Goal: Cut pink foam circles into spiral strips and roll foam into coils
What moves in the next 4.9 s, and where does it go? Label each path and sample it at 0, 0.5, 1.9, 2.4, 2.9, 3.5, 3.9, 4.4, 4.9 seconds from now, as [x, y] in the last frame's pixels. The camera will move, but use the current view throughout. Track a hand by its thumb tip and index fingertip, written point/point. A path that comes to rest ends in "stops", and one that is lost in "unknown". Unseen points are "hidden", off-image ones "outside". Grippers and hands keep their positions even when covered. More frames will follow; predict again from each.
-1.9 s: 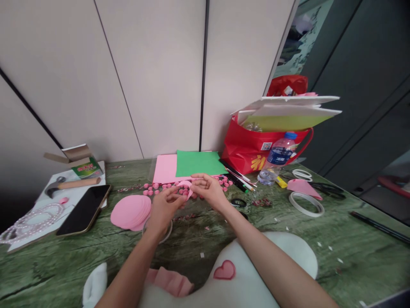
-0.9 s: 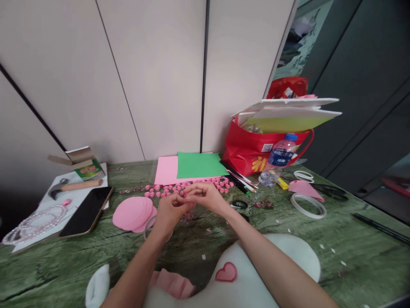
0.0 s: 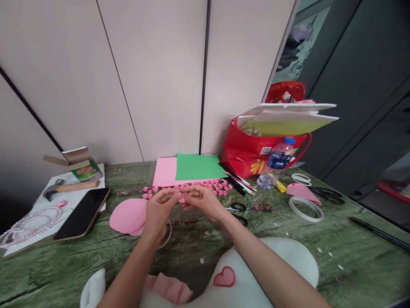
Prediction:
left hand: [182, 194]/[178, 192] [181, 193]/[180, 189] [191, 204]/[188, 201] [195, 209]/[192, 204] [186, 197]/[184, 198] [184, 194]/[183, 193] [183, 194]/[180, 189] [181, 193]/[179, 189] [179, 192]/[176, 188]
right hand: [184, 199]/[182, 191] [186, 200]/[185, 192] [191, 195]/[191, 186] [186, 203]/[186, 188] [187, 194]/[188, 192] [181, 203]/[182, 197] [182, 200]/[184, 195] [185, 195]/[188, 191] [182, 197]/[180, 196]

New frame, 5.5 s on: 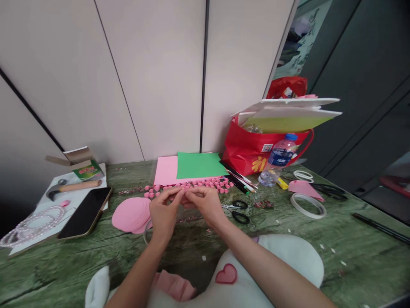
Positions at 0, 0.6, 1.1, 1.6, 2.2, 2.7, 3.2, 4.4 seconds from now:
pink foam spiral coil: [184, 194] [186, 194] [186, 196] [185, 195] [184, 193] [183, 195] [165, 188] hidden
thin white tape roll: [158, 232] [158, 232] [158, 232] [158, 232] [158, 232] [158, 232] hidden [175, 203]
left hand: [184, 192]/[183, 188] [186, 193]/[185, 189] [184, 194]/[184, 188] [186, 196]/[184, 184] [187, 195]/[184, 188] [184, 197]/[185, 189] [167, 188]/[165, 180] [177, 190]/[175, 185]

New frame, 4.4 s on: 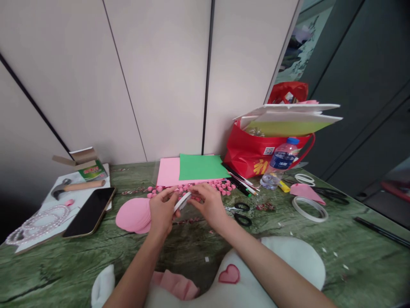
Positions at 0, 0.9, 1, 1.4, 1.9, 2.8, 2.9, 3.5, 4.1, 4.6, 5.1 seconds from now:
pink foam spiral coil: hidden [166, 187] [167, 186] [166, 187] [167, 186] [168, 188] [167, 188] [167, 187] [161, 186] [157, 186] [154, 186]
thin white tape roll: [181, 203] [180, 198] [181, 198] [181, 198] [181, 196] [179, 198] [180, 199] [179, 198] [177, 200] [173, 198] [171, 199]
small black-handled scissors: [236, 212] [236, 212] [236, 212] [236, 212] [236, 212] [236, 212] [236, 212] [236, 212] [240, 213] [226, 201] [195, 202]
left hand: [181, 190]/[179, 186] [169, 190]/[165, 180] [169, 189]/[163, 179] [171, 189]/[163, 179] [170, 189]/[163, 179] [168, 192]/[165, 182] [168, 192]/[165, 181] [167, 192]/[164, 180] [164, 187]/[158, 179] [160, 186]/[155, 181] [159, 186]/[152, 181]
right hand: [189, 200]/[186, 192] [184, 205]/[187, 197] [184, 204]/[189, 189] [185, 206]/[193, 189] [184, 207]/[193, 198] [184, 206]/[190, 197] [185, 206]/[192, 197] [182, 206]/[190, 197] [247, 217]/[234, 205] [232, 206]/[220, 199] [193, 217]/[188, 194]

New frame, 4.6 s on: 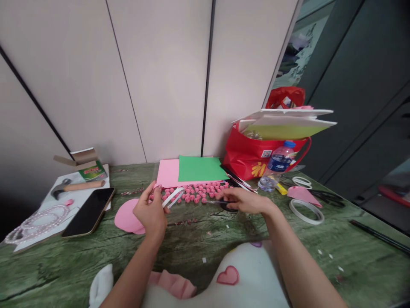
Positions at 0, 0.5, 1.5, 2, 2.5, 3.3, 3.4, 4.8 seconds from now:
pink foam spiral coil: [157, 187] [154, 187] [172, 191] [180, 196] [186, 200] [192, 201] [192, 201] [188, 190]
thin white tape roll: [172, 198] [170, 200] [179, 208] [179, 222] [176, 225] stops
small black-handled scissors: [224, 202] [193, 202] [229, 195] [236, 215] [238, 204] stops
left hand: [160, 187]/[154, 182] [158, 187]/[152, 182] [171, 193]/[173, 184] [176, 211]/[180, 212] [185, 201]/[189, 197] [193, 203]/[195, 197] [194, 203]/[196, 197] [189, 194]/[188, 187]
right hand: [230, 208]/[218, 201] [191, 218]/[187, 195] [234, 200]/[225, 190] [232, 206]/[227, 204] [225, 209]/[223, 211] [197, 201]/[199, 205] [196, 202]/[197, 205] [229, 219]/[231, 236]

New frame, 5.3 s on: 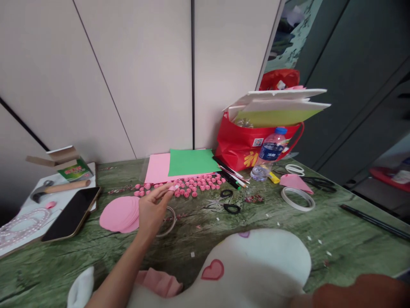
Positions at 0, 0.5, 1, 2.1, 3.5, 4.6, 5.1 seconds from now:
pink foam spiral coil: [174, 187] [172, 187] [173, 189] [177, 195] [175, 195] stops
left hand: [174, 191]/[172, 184] [172, 191]/[172, 183] [172, 192]/[175, 185] [174, 196]/[181, 190] [172, 195]/[182, 191] [172, 196]/[180, 191] [174, 194]/[177, 191]

